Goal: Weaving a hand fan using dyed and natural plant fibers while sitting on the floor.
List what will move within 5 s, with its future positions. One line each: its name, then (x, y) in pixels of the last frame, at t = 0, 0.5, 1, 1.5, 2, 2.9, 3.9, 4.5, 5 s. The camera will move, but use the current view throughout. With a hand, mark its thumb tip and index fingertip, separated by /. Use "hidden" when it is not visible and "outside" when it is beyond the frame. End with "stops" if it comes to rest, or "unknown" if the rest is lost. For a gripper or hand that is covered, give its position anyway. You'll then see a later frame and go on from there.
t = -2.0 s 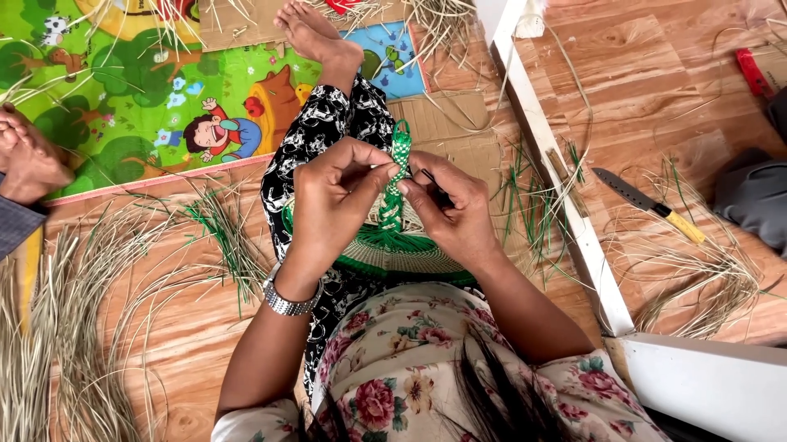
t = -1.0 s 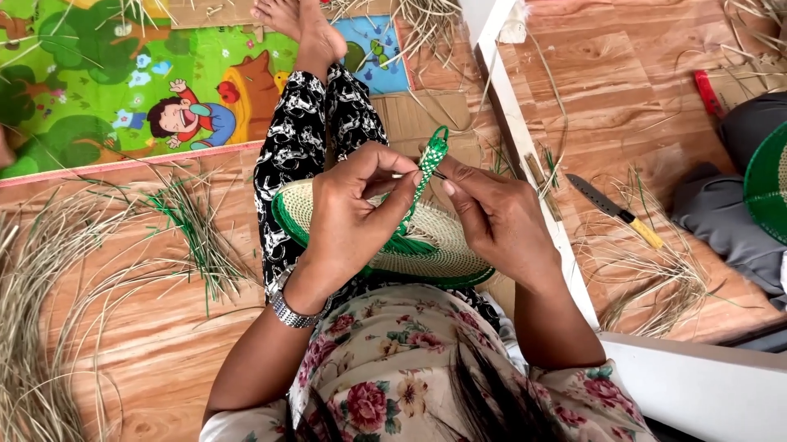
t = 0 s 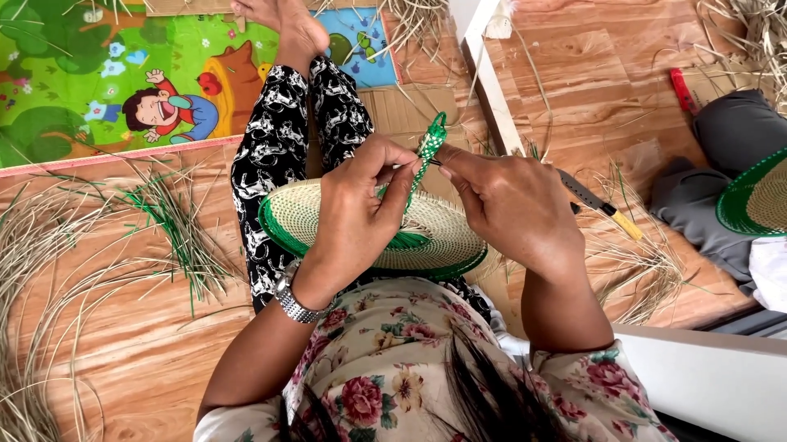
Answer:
green and cream woven fan with looped handle: (384, 233) (389, 235) (386, 232) (383, 230) (383, 232) (387, 234) (397, 232) stops
small black-handled awl: (438, 163) (437, 167) (426, 162) (425, 164) (423, 163) (422, 173) (461, 194) (469, 189) (481, 188)
left hand: (409, 163)/(414, 163) (412, 168)/(414, 168) (399, 163)/(401, 160) (399, 173)/(401, 166) (398, 168)/(402, 164) (405, 174)/(403, 165) (410, 172)/(416, 164) (418, 166)/(418, 158) (425, 169)/(422, 161)
right hand: (468, 175)/(437, 159) (467, 175)/(447, 175) (446, 165)/(409, 149) (448, 166)/(418, 165) (451, 168)/(422, 165) (446, 178)/(416, 173) (411, 187)/(432, 158) (424, 172)/(434, 159) (434, 171)/(447, 163)

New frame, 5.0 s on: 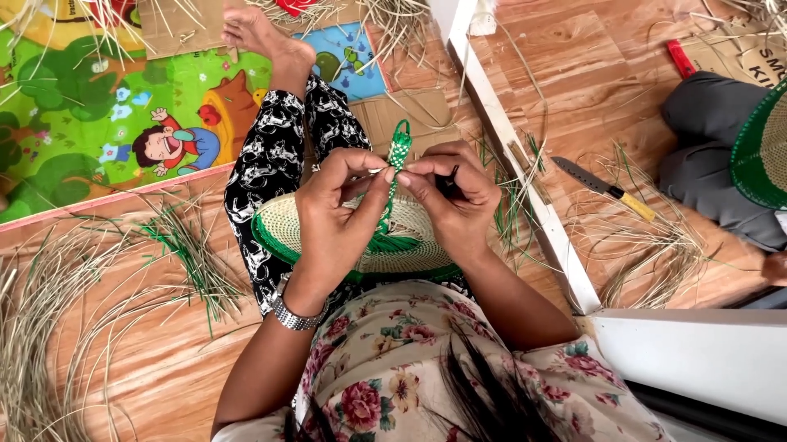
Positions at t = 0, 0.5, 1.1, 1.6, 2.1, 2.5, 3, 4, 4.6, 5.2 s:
green and cream woven fan with looped handle: (375, 238) (374, 246) (380, 248) (402, 234) (410, 111) (426, 116) (438, 176) (345, 252) (348, 245) (348, 243)
small black-handled awl: (448, 184) (424, 178) (463, 181) (485, 153) hidden hidden hidden hidden hidden hidden
left hand: (389, 172)/(384, 165) (386, 191)/(366, 151) (412, 190)/(410, 160) (397, 196)/(389, 182) (496, 85)/(511, 60) (508, 82)/(534, 54) (525, 159)/(542, 163) (420, 339)/(426, 322) (427, 347)/(437, 330) (434, 335)/(434, 331)
right hand: (400, 173)/(411, 164) (395, 185)/(400, 186) (421, 179)/(425, 178) (465, 145)/(468, 151) (467, 260)/(472, 237) (462, 263)/(475, 237) (462, 256)/(477, 230) (472, 255)/(480, 238) (465, 265)/(473, 245) (464, 269)/(471, 245)

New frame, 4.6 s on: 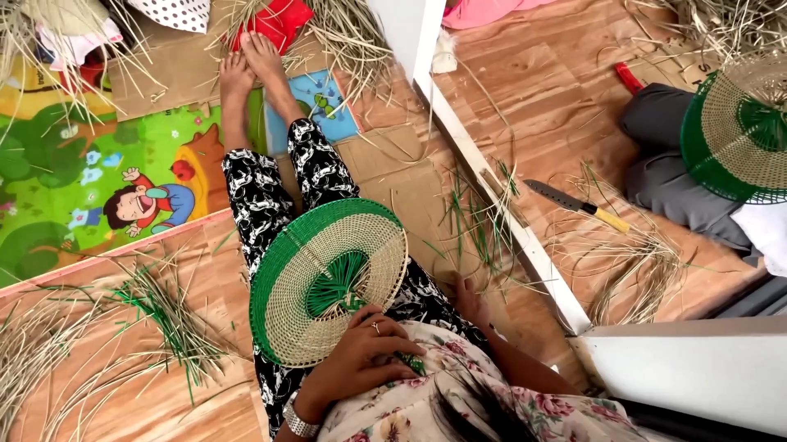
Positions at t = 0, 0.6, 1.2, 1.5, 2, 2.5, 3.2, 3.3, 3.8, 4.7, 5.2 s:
green and cream woven fan with looped handle: (332, 282) (332, 280) (304, 264) (315, 242) (342, 249) (362, 266) (375, 283) (365, 277) (359, 279) (348, 278) (308, 285)
small black-handled awl: hidden hidden hidden hidden hidden hidden hidden hidden hidden (451, 180) (389, 209)
left hand: (415, 376)/(423, 358) (421, 362)/(421, 359) (376, 278)/(393, 266) (341, 225)/(326, 198) (332, 173)/(321, 169) (378, 179)/(341, 141) (418, 234)/(400, 198) (404, 222)/(395, 188) (413, 234)/(407, 197) (369, 190)/(367, 135) (307, 201)/(304, 172)
right hand: (451, 294)/(456, 274) (450, 298)/(454, 275) (446, 287)/(453, 267) (450, 291)/(455, 275) (449, 292)/(455, 273) (478, 269)/(489, 251) (421, 216)/(429, 208) (416, 208)/(419, 203) (429, 220)/(439, 212) (392, 204)/(421, 168) (329, 207)/(353, 174)

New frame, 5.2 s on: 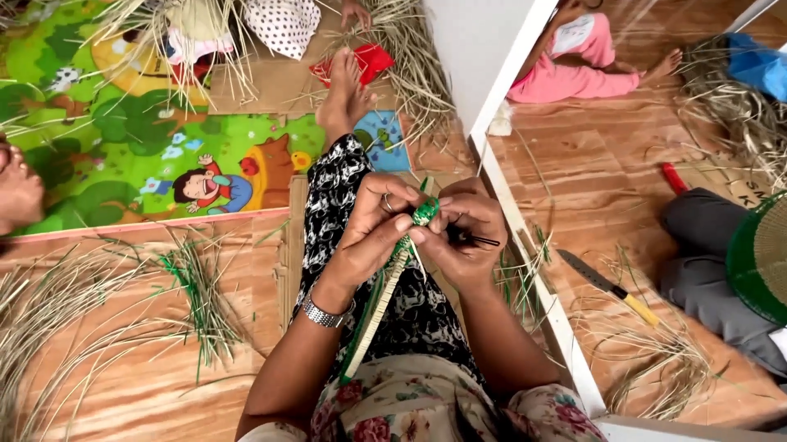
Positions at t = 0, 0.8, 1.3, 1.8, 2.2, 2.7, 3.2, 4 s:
green and cream woven fan with looped handle: (385, 289) (368, 294) (368, 292) (404, 293) (430, 265) (431, 291) (406, 274) (391, 291)
small black-handled awl: (470, 239) (433, 235) (446, 248) (405, 236) hidden hidden hidden hidden
left hand: (406, 215)/(409, 191) (379, 222)/(381, 221) (394, 235)/(400, 239) (377, 205)/(380, 196) (426, 162)/(431, 161) (423, 185)/(428, 175) (389, 144)/(410, 144) (499, 269)/(492, 251)
right hand: (416, 226)/(446, 202) (382, 234)/(400, 221) (398, 248)/(418, 232) (365, 240)/(382, 209) (453, 197)/(474, 160) (413, 254)/(415, 242) (407, 253)/(406, 245) (410, 267)/(405, 259)

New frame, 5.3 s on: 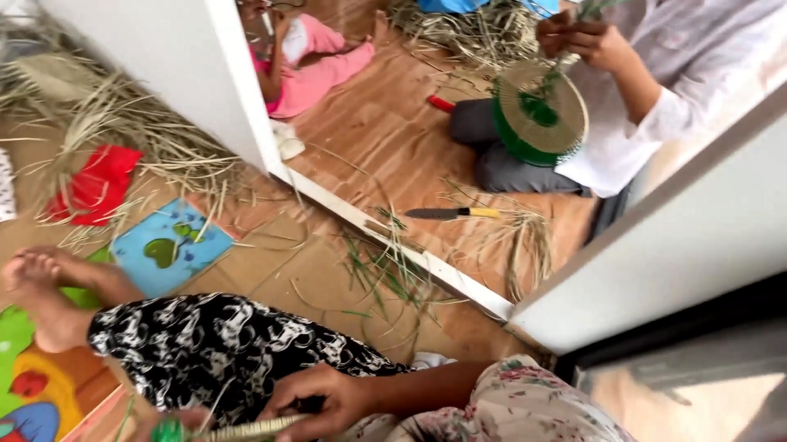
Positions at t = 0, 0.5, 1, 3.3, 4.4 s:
green and cream woven fan with looped handle: (252, 430) (218, 371) (216, 375) (206, 388) (202, 406)
small black-handled awl: (307, 404) (317, 336) (312, 336) (309, 353) hidden
right hand: (287, 438)/(269, 423) (295, 346)/(307, 349) (291, 347)/(302, 348) (290, 370)/(294, 369) outside

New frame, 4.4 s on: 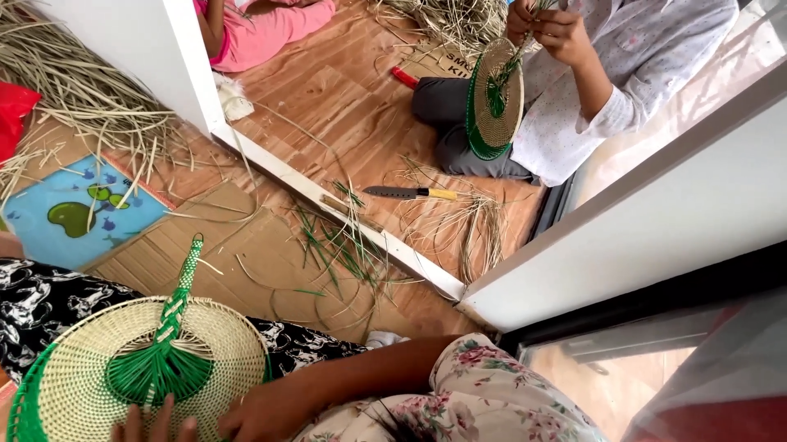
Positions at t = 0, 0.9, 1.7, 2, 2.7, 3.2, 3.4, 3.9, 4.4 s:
green and cream woven fan with looped handle: (150, 374) (160, 390) (137, 414) stops
green and cream woven fan with loose handle strands: (494, 98) (497, 108) (304, 251) hidden hidden hidden hidden hidden hidden
left hand: (195, 422)/(188, 410) outside/(274, 424) (275, 275)/(279, 245) (346, 228)/(316, 175) (297, 226)/(285, 190) (284, 261)/(260, 214) (292, 267)/(254, 213) (297, 242)/(260, 207) (272, 217)/(249, 215)
right hand: outside/(253, 440) (508, 136)/(524, 130) (379, 223)/(421, 199) (311, 301)/(347, 260) (333, 291)/(330, 285) (298, 266)/(281, 242) (275, 250)/(254, 229) (274, 222)/(280, 212) (275, 223)/(276, 213)

